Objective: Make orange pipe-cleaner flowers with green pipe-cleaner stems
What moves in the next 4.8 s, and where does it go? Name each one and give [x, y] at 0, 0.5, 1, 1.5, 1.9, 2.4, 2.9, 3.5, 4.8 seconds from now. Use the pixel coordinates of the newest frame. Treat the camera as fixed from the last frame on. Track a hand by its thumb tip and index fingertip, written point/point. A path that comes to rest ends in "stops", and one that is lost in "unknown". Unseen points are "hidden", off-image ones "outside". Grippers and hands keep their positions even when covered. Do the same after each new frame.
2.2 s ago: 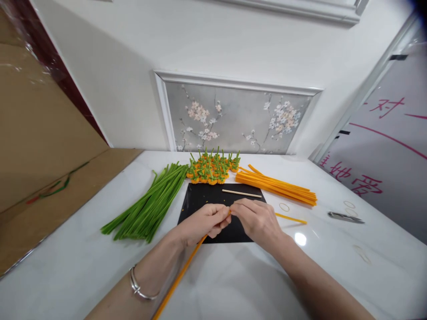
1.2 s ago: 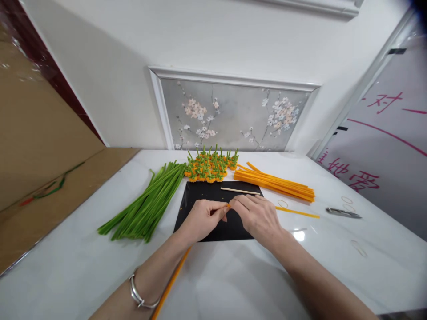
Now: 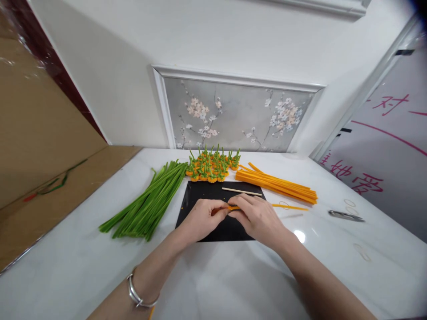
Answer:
right hand: [233, 209]/[230, 206] [238, 207]/[233, 212] [239, 207]/[232, 214] [239, 208]/[233, 215] [240, 208]/[235, 215] [235, 208]/[232, 212] [238, 209]/[237, 215] [237, 208]/[240, 216] [240, 204]/[235, 210]

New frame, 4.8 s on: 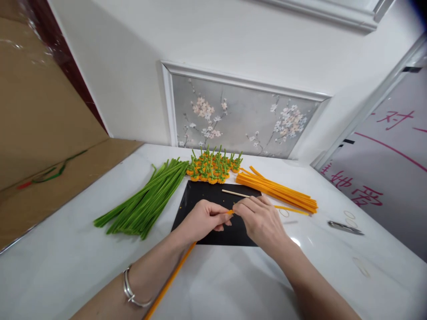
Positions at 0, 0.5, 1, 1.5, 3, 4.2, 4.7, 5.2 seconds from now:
left hand: [234, 215]/[231, 226] [231, 212]/[229, 224] [231, 212]/[231, 220] [232, 216]/[235, 216] [228, 214]/[235, 220] [227, 219]/[226, 230] [234, 223]/[235, 223] [229, 213]/[228, 226]
right hand: [241, 208]/[235, 213] [236, 209]/[232, 210] [237, 208]/[235, 214] [237, 207]/[236, 215] [238, 212]/[232, 213] [241, 216]/[238, 224] [238, 211]/[233, 209] [239, 211]/[239, 218]

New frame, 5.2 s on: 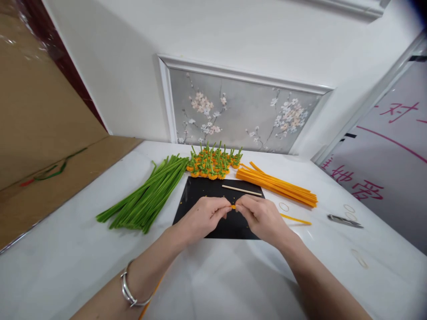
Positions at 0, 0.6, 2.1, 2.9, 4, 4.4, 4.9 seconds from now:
long orange pipe cleaner: [233, 207] [233, 208] [240, 206] [290, 218] [305, 218] [312, 212] [295, 210]
thin wooden stick: [242, 190] [242, 190] [242, 190] [242, 190] [238, 184] [237, 195] [225, 215]
left hand: [228, 207]/[227, 220] [234, 211]/[231, 219] [227, 220]/[228, 209] [233, 213]/[240, 193] [235, 184]/[237, 186] [235, 196]/[235, 203] [230, 211]/[225, 220]
right hand: [238, 205]/[238, 213] [240, 205]/[234, 210] [252, 204]/[250, 210] [224, 207]/[219, 199] [262, 187]/[247, 174] [250, 189]/[241, 189] [236, 208]/[228, 210]

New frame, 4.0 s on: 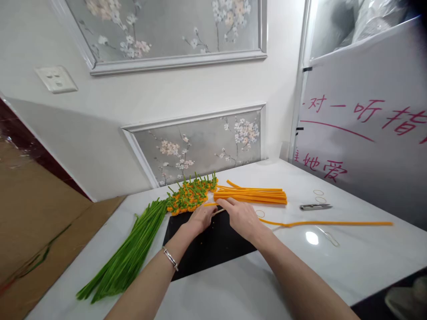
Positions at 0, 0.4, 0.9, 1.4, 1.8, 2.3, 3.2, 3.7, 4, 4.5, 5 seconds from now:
long orange pipe cleaner: [280, 225] [276, 219] [256, 224] [248, 229] [248, 227] [251, 226] [260, 236] [256, 226] [260, 225] [253, 232] [255, 226]
thin wooden stick: [219, 212] [212, 225] [198, 251] [202, 256] [218, 262] [209, 225] [207, 223] [213, 238] [219, 243] [210, 228] [217, 239]
left hand: [216, 213]/[219, 214] [209, 227]/[212, 233] [201, 246]/[200, 256] [200, 248]/[195, 262] [208, 274]/[208, 281] [201, 236]/[205, 245] [200, 233]/[203, 238] [206, 243]/[206, 247] [208, 247]/[209, 248] [200, 237]/[204, 232] [206, 244]/[210, 246]
right hand: [231, 210]/[216, 202] [217, 216]/[213, 219] [209, 240]/[205, 243] [212, 247]/[207, 250] [213, 252]/[210, 258] [209, 238]/[210, 247] [211, 234]/[214, 237] [206, 230]/[204, 228] [211, 231]/[212, 232] [214, 254]/[221, 259] [209, 227]/[210, 226]

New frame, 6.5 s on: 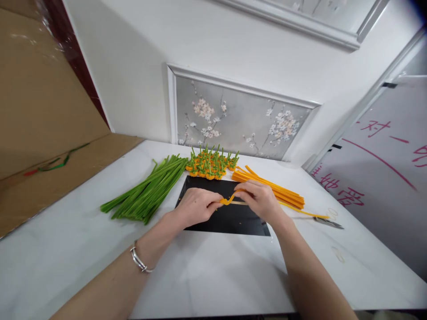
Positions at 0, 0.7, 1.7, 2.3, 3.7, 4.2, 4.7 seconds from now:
long orange pipe cleaner: [282, 204] [276, 213] [277, 205] [225, 201] [228, 201] [229, 200] [234, 201]
thin wooden stick: [234, 203] [230, 190] [232, 205] [224, 188] [229, 194] [227, 196] [232, 205]
left hand: [220, 203]/[221, 207] [216, 193]/[220, 192] [218, 203]/[221, 206] [211, 190]/[215, 187] [214, 195]/[219, 192] [214, 196]/[218, 194] [219, 203]/[223, 204]
right hand: [237, 192]/[233, 192] [228, 208]/[235, 217] [231, 192]/[231, 195] [227, 207]/[234, 215] [232, 209]/[237, 218] [235, 201]/[233, 205] [238, 192]/[235, 193]

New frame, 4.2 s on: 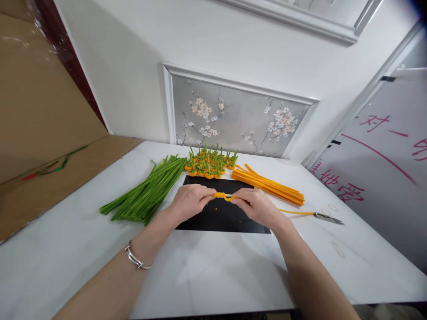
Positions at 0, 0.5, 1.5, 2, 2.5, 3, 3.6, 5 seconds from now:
long orange pipe cleaner: [228, 199] [233, 200] [228, 199] [236, 205] [233, 202] [227, 193] [230, 199] [227, 193]
thin wooden stick: [226, 196] [231, 204] [225, 196] [232, 208] [232, 203] [222, 189] [228, 198] [224, 193]
left hand: [213, 195]/[217, 193] [219, 202]/[223, 203] [212, 196]/[216, 194] [219, 207]/[222, 208] [219, 204]/[224, 205] [211, 193]/[214, 189] [214, 199]/[220, 197] [211, 196]/[216, 194]
right hand: [234, 200]/[232, 204] [237, 191]/[234, 192] [235, 196]/[234, 201] [238, 192]/[235, 196] [237, 194]/[237, 201] [233, 204]/[239, 212] [237, 190]/[234, 190] [235, 198]/[232, 201]

